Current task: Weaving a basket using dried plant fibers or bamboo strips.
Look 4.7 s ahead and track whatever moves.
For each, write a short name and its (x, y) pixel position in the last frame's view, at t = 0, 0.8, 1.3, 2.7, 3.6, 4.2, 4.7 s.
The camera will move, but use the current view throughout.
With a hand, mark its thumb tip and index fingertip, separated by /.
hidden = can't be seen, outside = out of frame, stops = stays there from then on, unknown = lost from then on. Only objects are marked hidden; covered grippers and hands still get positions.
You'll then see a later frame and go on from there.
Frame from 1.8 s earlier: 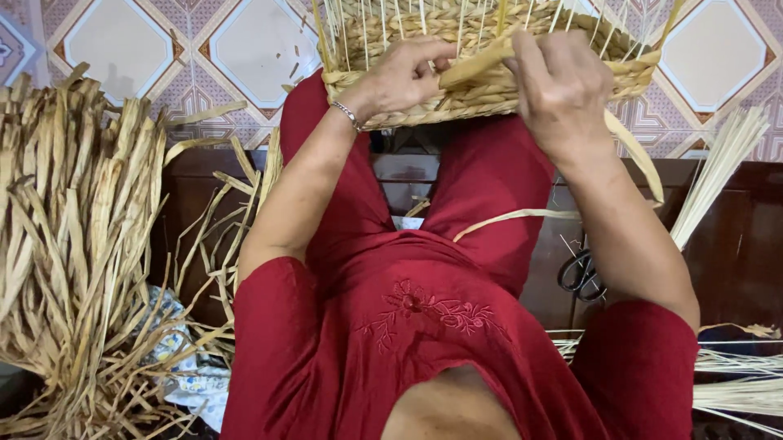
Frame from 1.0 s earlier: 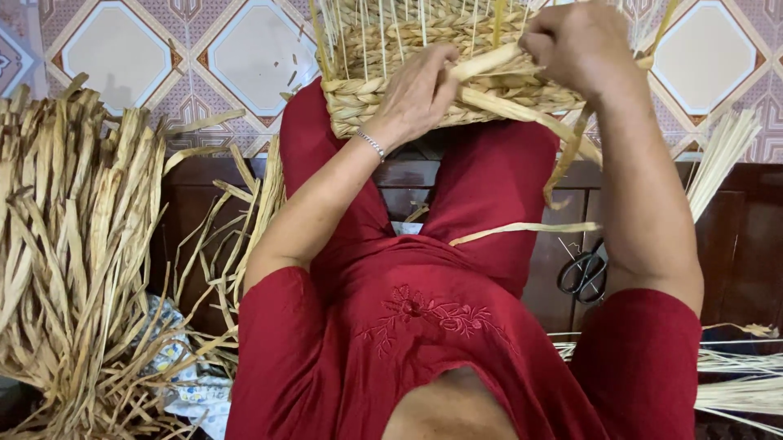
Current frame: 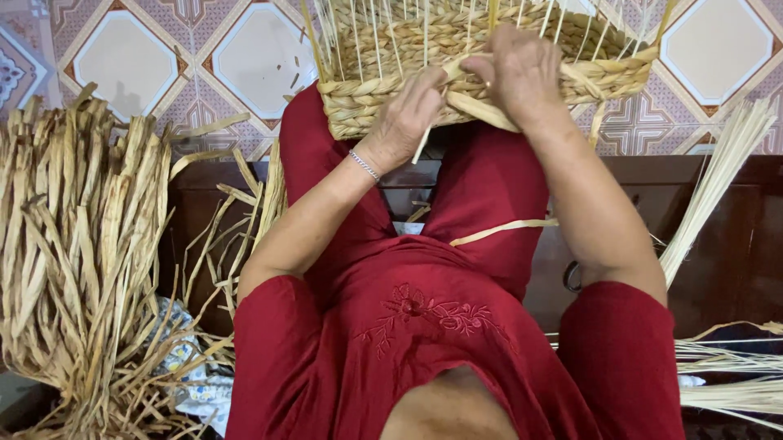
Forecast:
woven rectangular basket with frame: (483, 59) (478, 54) (476, 60) (478, 61) (465, 70) (461, 67) (469, 70)
long dried fiber strand: (487, 112) (490, 89) (607, 94) (516, 92) (549, 93) (539, 114) (599, 129)
dried fiber strand with brown tip: (471, 61) (490, 70) hidden (512, 127) (528, 108) (527, 127) (540, 130)
left hand: (439, 93)/(435, 92) (444, 63)/(447, 49) (452, 84)/(466, 56) (450, 61)/(453, 9) (455, 53)/outside (453, 57)/(456, 6) (454, 59)/(468, 17)
right hand: (461, 65)/(494, 57) (502, 106)/(511, 90) (503, 53)/(504, 48) (527, 102)/(533, 98) (607, 119)/(611, 114) (609, 154)/(614, 146) (680, 180)/(734, 155)

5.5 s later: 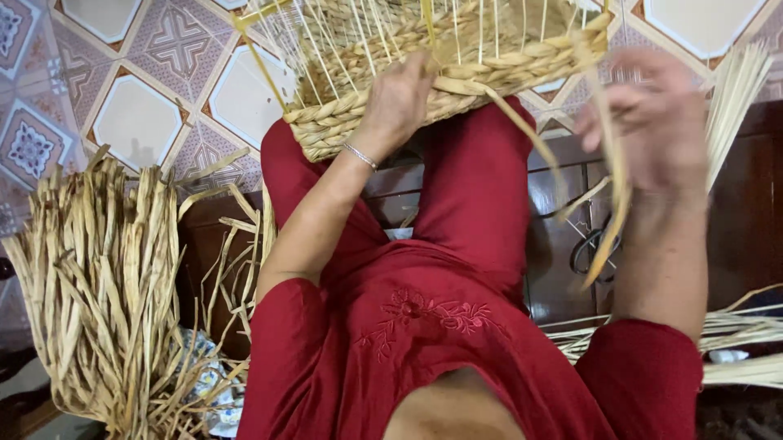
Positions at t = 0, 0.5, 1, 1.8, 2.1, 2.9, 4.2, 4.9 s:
woven rectangular basket with frame: (434, 64) (425, 63) (432, 56) (422, 56) (419, 55) (416, 52) (416, 52) (415, 61)
long dried fiber strand: (609, 134) (444, 74) (455, 36) (457, 11) (449, 33) (453, 39) (528, 68) (499, 148)
dried fiber strand with brown tip: (520, 122) (454, 101) (493, 111) (486, 124) (493, 131) (491, 130) (459, 95) (472, 51)
left hand: (430, 77)/(426, 61) (424, 66)/(414, 52) (441, 43)/(424, 55) (431, 53)/(419, 45) (430, 55)/(418, 38) (428, 57)/outside (437, 46)/(434, 50) (454, 74)/(445, 57)
right hand: (672, 98)/(622, 62) (440, 42)/(432, 21) (450, 18)/(457, 31) (475, 36)/(469, 32) (484, 61)/(479, 71) (472, 60)/(486, 49) (481, 103)/(481, 99) (488, 36)/(496, 32)

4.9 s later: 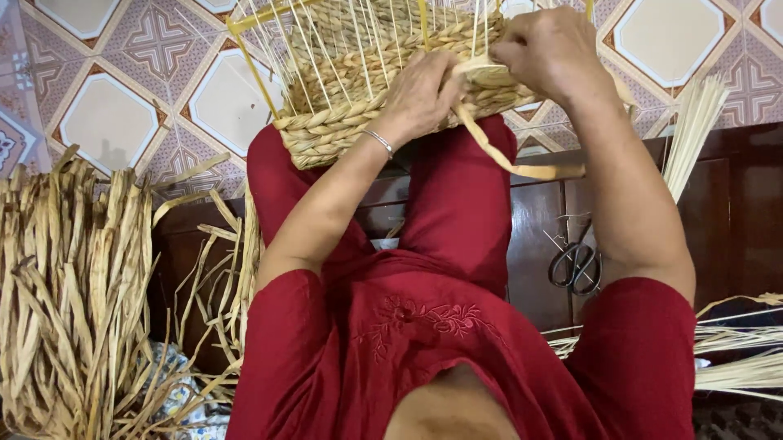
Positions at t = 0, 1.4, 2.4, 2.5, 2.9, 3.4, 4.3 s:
long dried fiber strand: (502, 159) (494, 68) (497, 63) (496, 63) (493, 82) (542, 61) (512, 96)
dried fiber strand with brown tip: (480, 64) (505, 89) (520, 138) (521, 140) (514, 147) (510, 80) (508, 63)
left hand: (461, 85)/(452, 69) (455, 86)/(464, 65) (460, 83)/(469, 66) (464, 84)/(464, 75) (463, 59)/(454, 36) (467, 69)/(472, 59) (479, 76)/(478, 74)
right hand: (496, 50)/(503, 47) (537, 63)/(540, 58) (525, 57)/(537, 55) (500, 71)/(524, 59) (497, 75)/(514, 72) (542, 76)/(550, 73) (503, 66)/(529, 53)

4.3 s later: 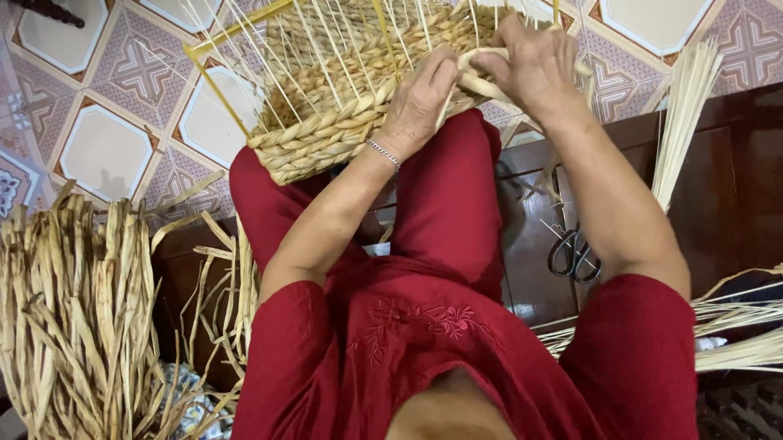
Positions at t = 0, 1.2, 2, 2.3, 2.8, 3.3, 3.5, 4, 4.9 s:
woven rectangular basket with frame: (385, 73) (376, 77) (380, 77) (381, 79) (401, 78) (357, 86) (329, 94) (321, 97) (320, 98)
long dried fiber strand: (487, 89) (494, 49) (506, 41) (504, 58) (519, 44) (477, 69) (445, 78) (452, 87) (504, 140)
dried fiber strand with brown tip: (483, 54) (535, 124) (516, 91) (527, 99) (535, 100) (488, 126) (454, 134) (459, 145) (448, 72)
left hand: (452, 73)/(450, 71) (489, 83)/(475, 65) (476, 64)/(467, 57) (471, 42)/(461, 24) (255, 85)/(225, 71) (164, 71)/(187, 78) (145, 65)/(162, 74) (382, 100)/(388, 87) (442, 110)/(419, 98)
right hand: (476, 59)/(500, 43) (518, 32)/(527, 29) (494, 50)/(526, 42) (511, 56)/(528, 55) (535, 53)/(554, 54) (503, 66)/(521, 78) (468, 80)/(487, 88) (458, 81)/(490, 66) (463, 64)/(478, 65)

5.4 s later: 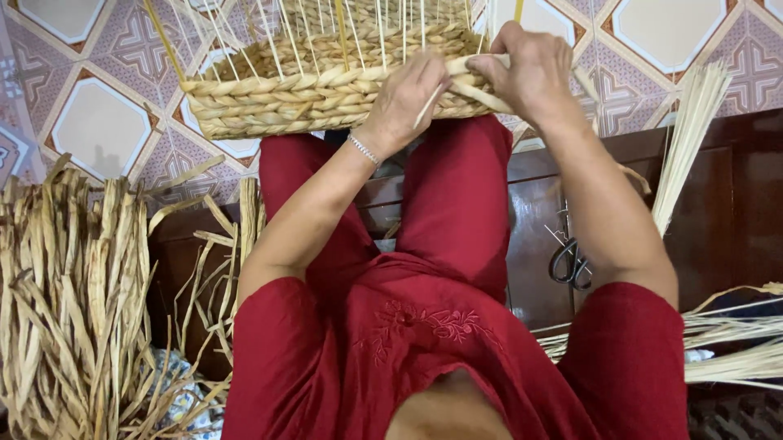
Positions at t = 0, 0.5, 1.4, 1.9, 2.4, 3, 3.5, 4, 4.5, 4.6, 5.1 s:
long dried fiber strand: (480, 95) (480, 98) (536, 100) (610, 66) (618, 101) (536, 114) (542, 111) (509, 97) (521, 89) (594, 46) (504, 16)
dried fiber strand with brown tip: (471, 64) (480, 76) (496, 61) (484, 87) (491, 80) (502, 50) (516, 56) (509, 59) (508, 59) (509, 72) (513, 131)
left hand: (450, 78)/(438, 78) (438, 43)/outside (480, 58)/(460, 65) (459, 72)/(455, 71) (452, 53)/(459, 32) (499, 90)/(486, 68) (484, 54)/(488, 41) (470, 54)/(469, 46) (489, 78)/(492, 63) (490, 77)/(491, 66) (489, 46)/(490, 31)
right hand: (472, 64)/(499, 55) (478, 107)/(497, 78) (518, 52)/(519, 61) (483, 59)/(509, 48) (511, 90)/(519, 76) (536, 33)/(548, 31) (542, 43)/(546, 54) (505, 60)/(522, 47) (518, 86)/(518, 76) (535, 56)/(530, 49) (517, 25)/(514, 14)

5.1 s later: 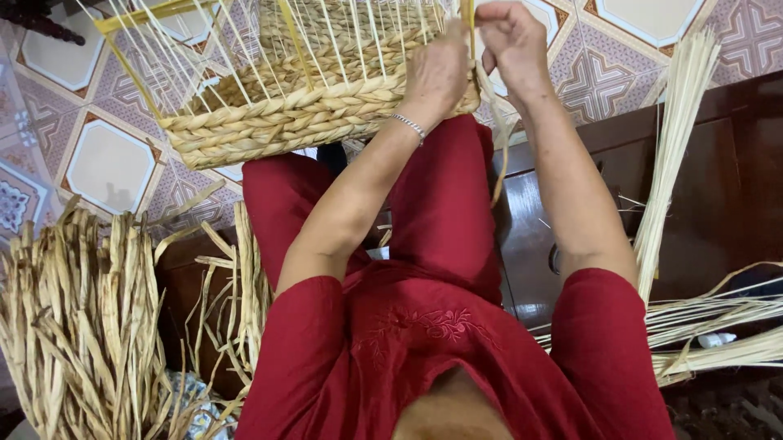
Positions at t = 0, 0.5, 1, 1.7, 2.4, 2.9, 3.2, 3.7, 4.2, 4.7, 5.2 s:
woven rectangular basket with frame: (312, 83) (313, 82) (280, 72) (317, 69) (342, 101) (324, 107) (309, 106) (323, 98) (302, 107) (326, 100) (324, 99)
long dried fiber strand: (469, 18) (502, 60) (495, 28) (334, 57) (322, 135) (310, 133) (302, 132) (288, 129) (307, 123) (299, 146) (329, 135)
dried fiber strand with brown tip: (499, 128) (509, 126) (492, 127) (312, 191) (306, 196) (254, 168) (291, 139) (320, 166) (327, 194) (344, 188) (304, 167)
left hand: (459, 49)/(458, 35) (490, 41)/(468, 53) (420, 22)/(407, 31) (212, 61)/(210, 81) (250, 131)/(252, 143) (254, 129)/(264, 150) (253, 140)/(231, 129) (265, 151)/(270, 135) (261, 150)/(253, 140) (272, 132)/(259, 125) (299, 130)/(293, 123)
right hand: (483, 26)/(479, 15) (522, 35)/(509, 43) (508, 51)/(500, 56) (442, 16)/outside (435, 114)/(442, 106) (260, 150)/(264, 147) (304, 134)/(322, 130) (281, 124)/(295, 126) (319, 114)/(331, 118) (306, 143)/(310, 131) (315, 171)/(316, 161)

